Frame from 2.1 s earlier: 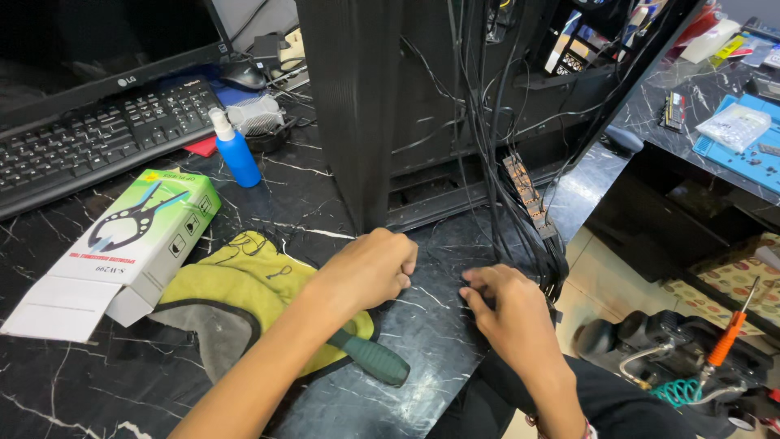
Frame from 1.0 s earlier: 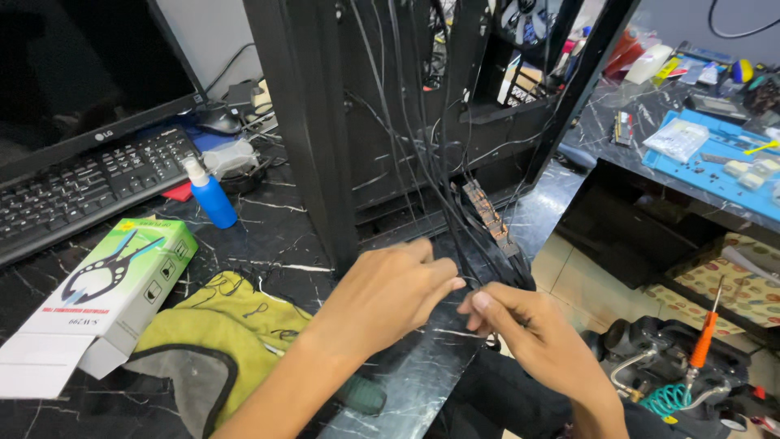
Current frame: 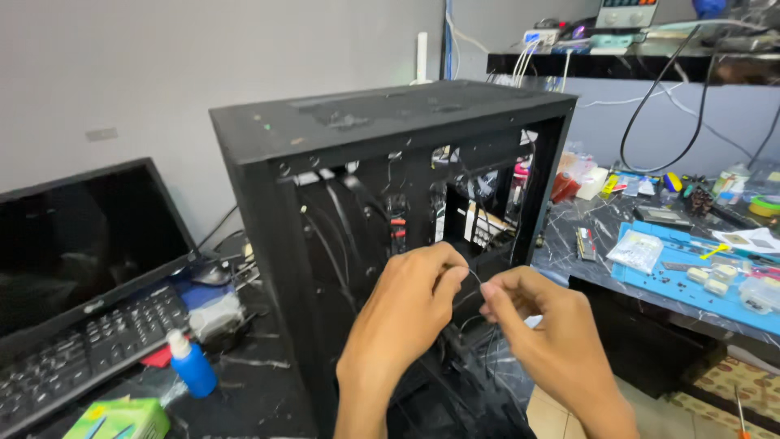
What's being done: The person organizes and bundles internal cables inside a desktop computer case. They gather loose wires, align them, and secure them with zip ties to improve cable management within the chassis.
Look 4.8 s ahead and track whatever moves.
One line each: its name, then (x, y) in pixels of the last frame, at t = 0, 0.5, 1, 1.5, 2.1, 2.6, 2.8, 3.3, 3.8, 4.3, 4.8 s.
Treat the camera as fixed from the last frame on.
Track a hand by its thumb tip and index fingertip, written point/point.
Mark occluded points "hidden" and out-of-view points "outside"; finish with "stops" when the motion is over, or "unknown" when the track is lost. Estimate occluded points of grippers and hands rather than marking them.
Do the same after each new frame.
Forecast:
black twist tie: (474, 276) (453, 236) (425, 326) (417, 324) (412, 322) (409, 321) (408, 322) (411, 328) (414, 308) (438, 251) (436, 252)
left hand: (456, 269)/(463, 286) (435, 245)/(423, 221) (438, 238)/(433, 222) (441, 239)/(437, 223) (433, 241)/(442, 233) (430, 236)/(447, 247) (431, 236)/(433, 279) (433, 239)/(443, 247) (430, 237)/(447, 240) (441, 231)/(464, 249) (439, 228)/(457, 244)
right hand: (486, 289)/(482, 304) (473, 259)/(473, 273) (457, 253)/(468, 267) (438, 244)/(460, 278) (427, 251)/(435, 268) (429, 248)/(439, 282) (428, 249)/(444, 287) (421, 247)/(424, 282) (426, 240)/(424, 269) (434, 250)/(437, 280) (438, 263)/(443, 283)

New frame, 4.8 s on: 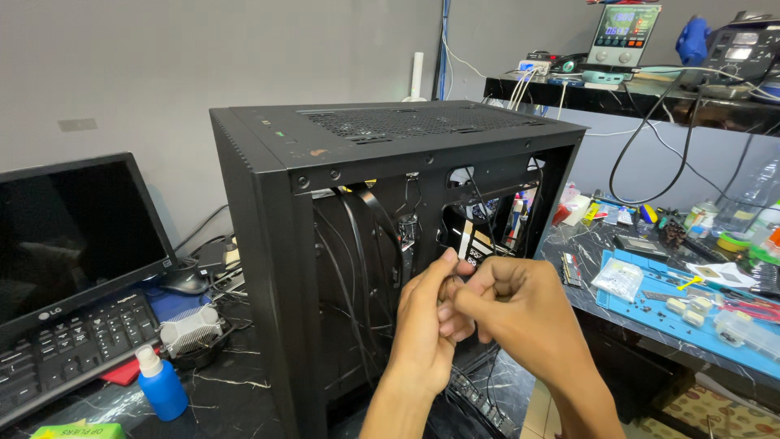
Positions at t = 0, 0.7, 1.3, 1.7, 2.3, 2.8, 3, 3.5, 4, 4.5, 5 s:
black twist tie: (451, 278) (444, 276) (443, 277) (444, 272) (445, 254) (443, 251) (438, 254) (439, 247) (446, 260) (447, 249) (436, 252)
left hand: (453, 253)/(472, 270) (443, 246)/(459, 267) (444, 251)/(455, 268) (441, 249)/(459, 255) (442, 258)/(451, 262) (435, 268)/(447, 255) (432, 269)/(456, 262) (444, 271)/(453, 266) (458, 272)/(461, 304) (449, 255)/(453, 300) (449, 267)/(463, 262)
right hand: (454, 290)/(460, 313) (455, 290)/(448, 309) (441, 288)/(443, 312) (445, 281)/(452, 309) (458, 286)/(452, 287) (445, 263)/(449, 271) (436, 252)/(453, 257) (441, 224)/(439, 229) (451, 239)/(439, 243) (459, 233)/(446, 242) (434, 227)/(423, 233)

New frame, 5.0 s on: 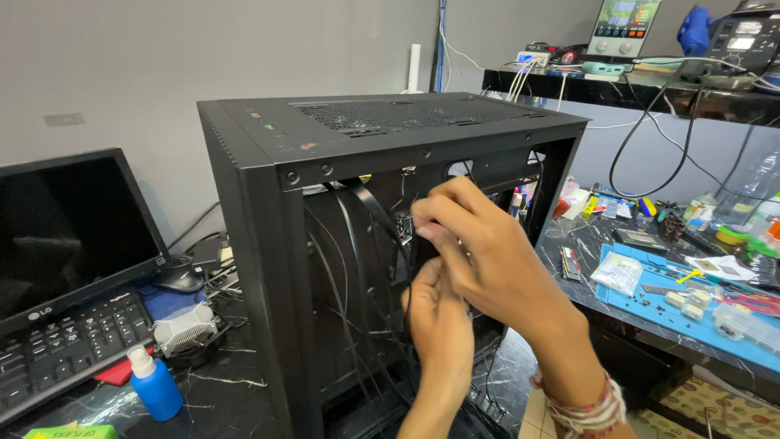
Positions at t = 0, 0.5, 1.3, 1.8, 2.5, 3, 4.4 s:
left hand: (447, 265)/(462, 259) (455, 267)/(464, 278) (460, 260)/(473, 284) (453, 263)/(472, 268) (475, 287)/(497, 308) (483, 324)/(503, 364) outside
right hand: (432, 225)/(420, 231) (439, 264)/(430, 276) (441, 266)/(426, 275) (439, 269)/(422, 276) (519, 300)/(501, 280) (518, 332)/(497, 344) outside

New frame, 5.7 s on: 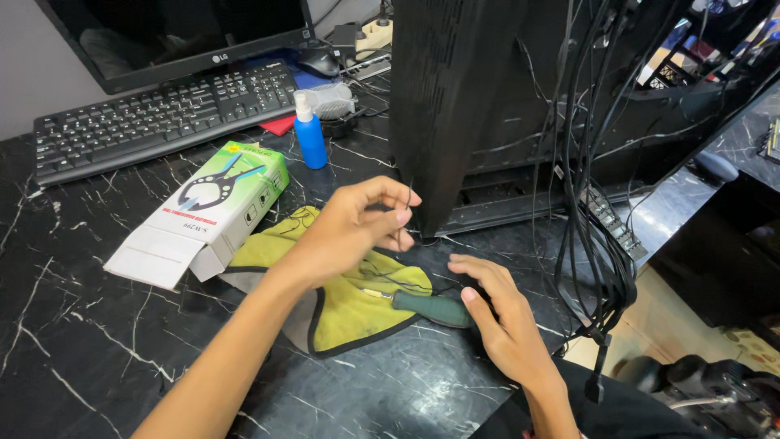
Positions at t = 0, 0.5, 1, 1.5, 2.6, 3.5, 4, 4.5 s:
black twist tie: (406, 213) (432, 224) (459, 289) (616, 287) hidden hidden hidden hidden
bundle of black cables: (600, 271) (600, 271) (600, 271) (600, 271) (588, 206) (638, 216) (658, 237) (695, 195)
fan hub board: (611, 223) (611, 223) (611, 223) (611, 223) (646, 233) (726, 266) (774, 239) outside
left hand: (407, 215)/(417, 206) (435, 229)/(445, 224) (449, 272)/(454, 257) (620, 289)/(615, 298) (670, 165)/(643, 188) (700, 157)/(654, 155) outside/(730, 231) outside/(764, 140)
right hand: (467, 290)/(448, 267) (468, 293)/(454, 256) (493, 283)/(482, 297) (615, 293)/(609, 296) (662, 254)/(649, 220) (689, 271)/(721, 244) (720, 257)/(773, 251) outside

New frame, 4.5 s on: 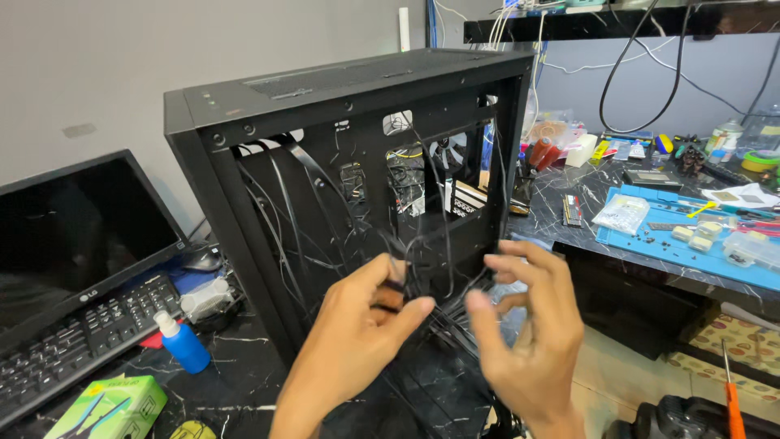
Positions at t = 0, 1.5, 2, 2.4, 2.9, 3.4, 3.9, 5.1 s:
bundle of black cables: (451, 320) (420, 275) (425, 282) (412, 275) (415, 281) (398, 257) (389, 254) (417, 275)
left hand: (431, 303)/(417, 301) (440, 287)/(423, 280) (450, 291)/(433, 289) (438, 282)/(423, 277) (445, 287)/(430, 285) (419, 260)/(416, 244) (416, 251)/(408, 258) (430, 284)/(428, 271)
right hand: (478, 292)/(488, 265) (388, 205)/(375, 206) (375, 224)/(375, 211) (361, 207)/(368, 214) (366, 191)/(376, 201) (364, 199)/(369, 207) (356, 191)/(361, 192) (392, 212)/(383, 197)

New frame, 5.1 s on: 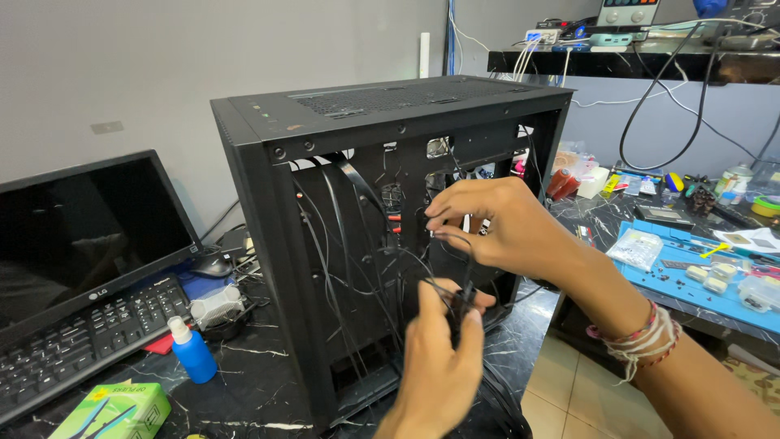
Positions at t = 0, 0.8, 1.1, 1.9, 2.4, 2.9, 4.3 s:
bundle of black cables: (463, 305) (478, 359) (479, 354) (469, 363) stops
left hand: (472, 314)/(469, 300) (506, 404)/(460, 372) (501, 380)/(476, 377) (418, 239)/(401, 212) (435, 240)/(412, 223) (430, 253)/(426, 272) (431, 246)/(438, 255)
right hand: (436, 237)/(429, 222) (434, 250)/(439, 249) (423, 235)/(412, 221) (422, 215)/(425, 226) (416, 202)/(422, 217) (410, 232)/(419, 241) (436, 197)/(424, 199)

